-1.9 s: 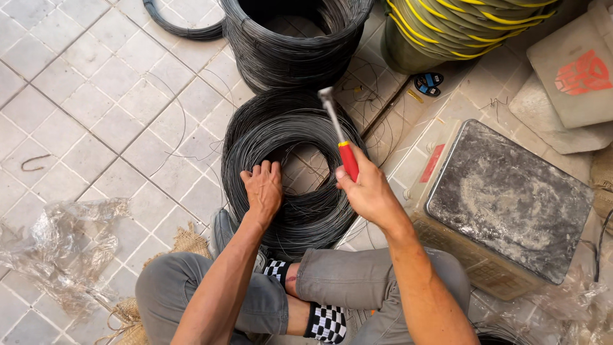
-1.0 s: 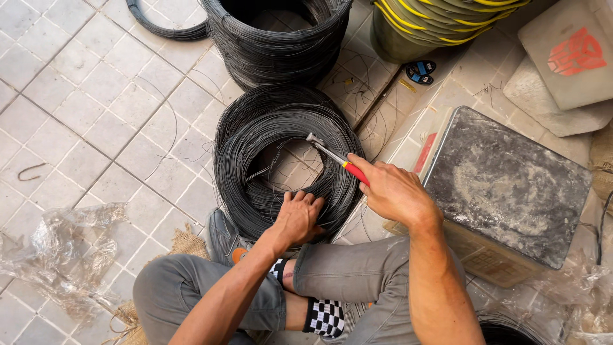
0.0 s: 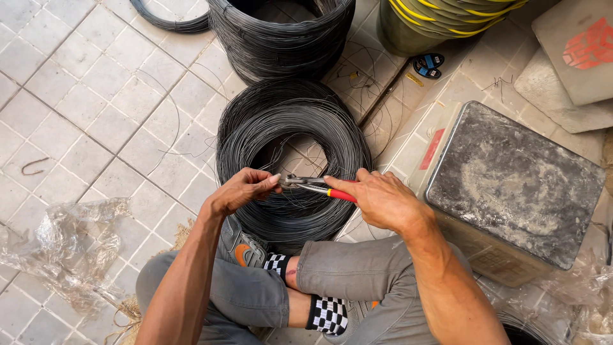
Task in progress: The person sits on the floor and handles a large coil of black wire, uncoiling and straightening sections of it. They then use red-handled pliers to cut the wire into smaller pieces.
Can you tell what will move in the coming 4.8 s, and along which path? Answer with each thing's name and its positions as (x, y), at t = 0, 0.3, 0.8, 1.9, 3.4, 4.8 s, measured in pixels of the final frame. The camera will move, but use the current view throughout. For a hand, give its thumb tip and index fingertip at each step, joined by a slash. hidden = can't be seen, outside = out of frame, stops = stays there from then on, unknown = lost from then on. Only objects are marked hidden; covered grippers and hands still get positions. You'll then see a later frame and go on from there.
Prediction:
red-handled pliers: (329, 189) (328, 188) (321, 192) (378, 133) (381, 129) (292, 94)
left hand: (283, 179)/(278, 194) (282, 177)/(275, 192) (276, 172)/(271, 186) (307, 172)/(296, 185) (318, 209)/(317, 191) (260, 166)/(231, 134)
right hand: (361, 201)/(328, 179) (362, 200)/(328, 180) (349, 197)/(318, 181) (372, 147)/(370, 126) (375, 145)/(379, 125) (317, 137)/(316, 115)

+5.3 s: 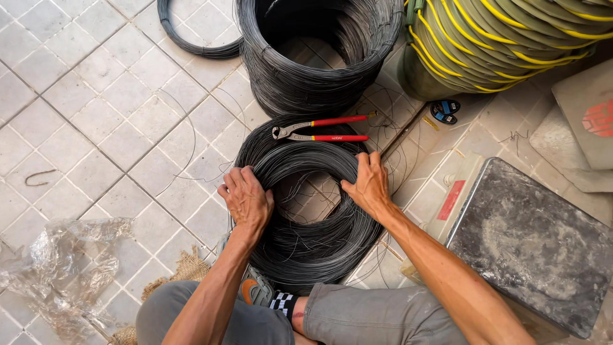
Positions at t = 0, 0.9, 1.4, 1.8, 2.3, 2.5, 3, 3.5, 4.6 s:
left hand: (268, 196)/(251, 171) (257, 178)/(250, 159) (265, 168)/(254, 158) (270, 199)/(259, 180) (278, 293)/(282, 254) (271, 279)/(275, 254) (270, 277)/(274, 253) (280, 294)/(249, 218) (244, 200)/(278, 207)
right hand: (345, 183)/(358, 160) (349, 177)/(363, 155) (253, 303)/(271, 246) (288, 271)/(289, 263) (299, 269)/(298, 255) (301, 269)/(299, 258) (300, 273)/(297, 262) (303, 273)/(298, 263) (284, 276)/(304, 252)

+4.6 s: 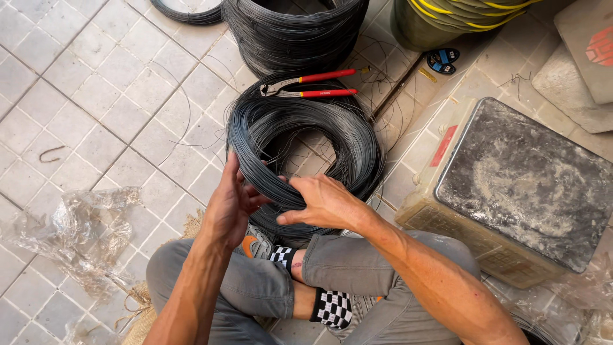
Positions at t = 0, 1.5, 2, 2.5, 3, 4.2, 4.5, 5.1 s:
small looped bundle of black wire: (302, 153) (309, 156) (299, 150) (303, 146) (303, 140) (271, 135) (258, 133) (265, 130)
left hand: (230, 149)/(267, 160) (210, 221)/(221, 243) (203, 166)/(218, 198) (236, 158)/(234, 167) (347, 261)/(308, 185) (294, 185)/(301, 206) (277, 175)/(293, 198) (283, 174)/(296, 199)
right hand: (274, 220)/(295, 200) (470, 62)/(447, 52) (428, 81)/(352, 104) (364, 125)/(364, 123) (334, 127)/(329, 129) (296, 228)/(282, 189) (308, 212)/(308, 213) (310, 218)/(317, 218)

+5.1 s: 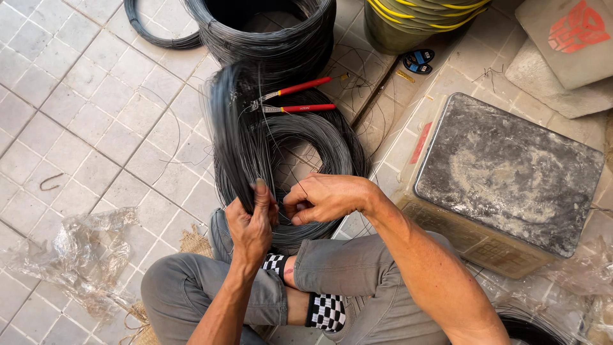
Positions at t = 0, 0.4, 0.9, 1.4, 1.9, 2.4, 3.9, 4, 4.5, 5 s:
red-handled pliers: (284, 101) (284, 101) (284, 101) (284, 101) (307, 112) (412, 109) (335, 212) (342, 202) (308, 201) (310, 210)
small looped bundle of black wire: (241, 142) (237, 143) (237, 140) (230, 143) (232, 135) (223, 119) (242, 123) (234, 119) (180, 103) (145, 93)
left hand: (260, 182)/(276, 206) (254, 188)/(269, 213) (259, 189)/(271, 216) (260, 190)/(270, 216) (263, 181)/(273, 208) (249, 158)/(263, 185) (265, 150)/(270, 182) (254, 145)/(263, 175) (196, 139)/(222, 177) (191, 160)/(208, 203)
right hand: (292, 223)/(299, 222) (330, 232)/(295, 190) (342, 160)/(296, 138) (304, 115)/(291, 111) (304, 132)/(313, 106) (393, 126)/(392, 104) (342, 208)/(315, 191) (347, 201)/(326, 180) (307, 208)/(295, 184) (303, 219)/(292, 200)

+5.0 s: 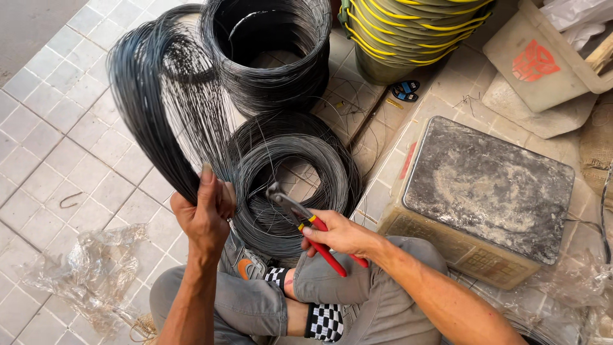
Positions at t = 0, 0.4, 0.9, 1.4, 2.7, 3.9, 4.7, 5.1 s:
red-handled pliers: (310, 223) (314, 217) (301, 232) (242, 211) (240, 245) (309, 186) stops
small looped bundle of black wire: (174, 115) (131, 111) (111, 122) (115, 132) (144, 134) (190, 125) (245, 103) (277, 114)
left hand: (208, 170)/(220, 208) (226, 205)/(217, 182) (195, 182)/(191, 189) (167, 199)/(166, 211) (155, 168)/(171, 201) (251, 198)/(261, 219) (266, 172)/(287, 203) (292, 229)/(277, 212)
right hand: (304, 231)/(293, 215) (308, 223)/(304, 207) (295, 240)/(288, 221) (234, 218)/(236, 215) (232, 251)/(233, 237) (303, 200)/(321, 173) (285, 166)/(274, 197) (303, 157)/(292, 159)

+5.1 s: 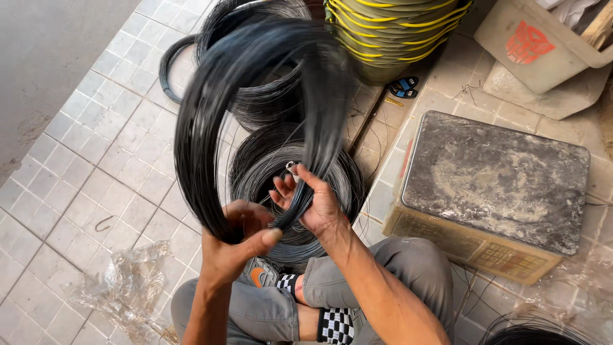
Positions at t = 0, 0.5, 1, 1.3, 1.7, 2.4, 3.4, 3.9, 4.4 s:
red-handled pliers: (305, 184) (305, 184) (305, 184) (305, 184) (305, 184) (305, 184) (309, 154) (315, 164) (308, 175)
small looped bundle of black wire: (261, 129) (369, 97) (504, 173) (499, 177) (512, 178) (485, 179) stops
left hand: (285, 235)/(272, 220) (259, 162)/(270, 168) (426, 165)/(408, 164) (436, 167)/(408, 167) (464, 172)/(401, 167) (274, 204)/(261, 207) (258, 203)/(257, 204) (260, 199)/(237, 185) (280, 267)/(274, 257)
right hand: (300, 165)/(290, 168) (458, 144)/(437, 179) (552, 208)/(545, 226) (531, 213)/(527, 230) (568, 211)/(556, 251) (329, 208)/(337, 203) (297, 158)/(303, 157) (301, 158)/(306, 162) (296, 170)/(299, 175)

